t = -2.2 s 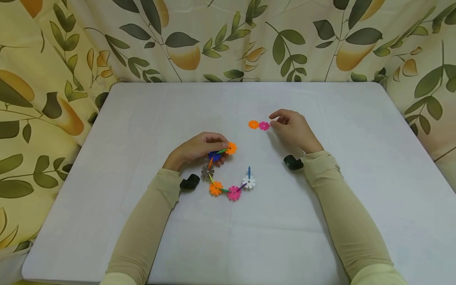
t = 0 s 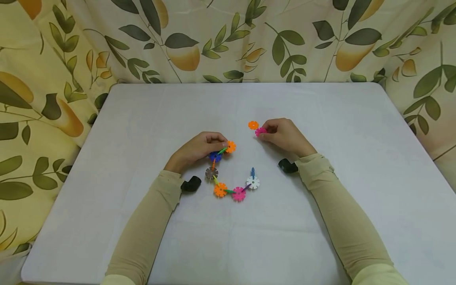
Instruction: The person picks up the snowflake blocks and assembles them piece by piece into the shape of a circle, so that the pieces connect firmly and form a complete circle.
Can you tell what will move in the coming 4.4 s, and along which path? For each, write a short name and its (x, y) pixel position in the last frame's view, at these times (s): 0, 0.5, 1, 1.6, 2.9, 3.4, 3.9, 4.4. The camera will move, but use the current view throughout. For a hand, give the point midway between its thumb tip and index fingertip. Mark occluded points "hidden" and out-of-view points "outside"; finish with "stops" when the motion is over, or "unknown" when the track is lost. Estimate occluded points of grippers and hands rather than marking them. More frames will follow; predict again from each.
pink snowflake block: (261, 132) (251, 137) (242, 143) (239, 146) (236, 144) (236, 145) (236, 148) (235, 149)
orange snowflake block: (254, 125) (254, 125) (254, 125) (254, 125) (254, 125) (254, 125) (253, 126) (262, 133)
right hand: (268, 136) (261, 141) (251, 148) (247, 151) (244, 148) (257, 133) (260, 133) (268, 134)

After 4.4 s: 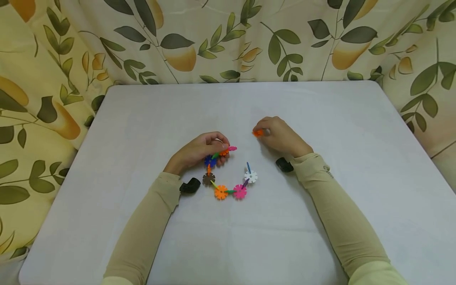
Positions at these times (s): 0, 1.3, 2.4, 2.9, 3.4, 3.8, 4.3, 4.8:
multicolored chain of snowflake blocks: (221, 192) (221, 192) (221, 192) (221, 192) (221, 193) (221, 193) (222, 183) (224, 178)
pink snowflake block: (232, 149) (230, 148) (230, 148) (231, 148) (230, 150) (229, 148) (220, 138) (216, 133)
orange snowflake block: (259, 133) (259, 137) (242, 146) (239, 148) (236, 150) (236, 147) (228, 136) (224, 130)
left hand: (236, 147) (236, 149) (235, 148) (235, 149) (236, 151) (235, 149) (226, 139) (222, 135)
right hand: (265, 134) (267, 135) (254, 148) (251, 149) (247, 151) (246, 147) (254, 149) (253, 154)

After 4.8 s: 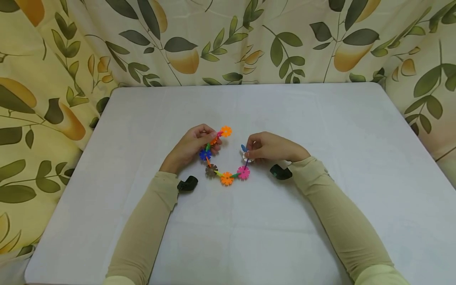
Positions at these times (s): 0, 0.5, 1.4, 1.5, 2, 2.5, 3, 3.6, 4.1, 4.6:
multicolored chain of snowflake blocks: (227, 179) (233, 176) (232, 178) (231, 179) (227, 180) (226, 181) (225, 179) (219, 173) (220, 171) (224, 158)
pink snowflake block: (219, 135) (222, 142) (223, 143) (223, 143) (222, 144) (222, 146) (221, 144) (224, 139) (226, 138) (238, 129)
orange snowflake block: (226, 131) (227, 135) (229, 138) (229, 139) (228, 140) (229, 142) (229, 141) (231, 137) (234, 137) (246, 129)
left hand: (224, 137) (229, 141) (233, 141) (233, 141) (233, 142) (233, 144) (232, 142) (231, 140) (231, 138) (227, 136)
right hand: (256, 156) (256, 142) (249, 142) (249, 143) (247, 144) (246, 146) (246, 144) (247, 144) (251, 144) (261, 139)

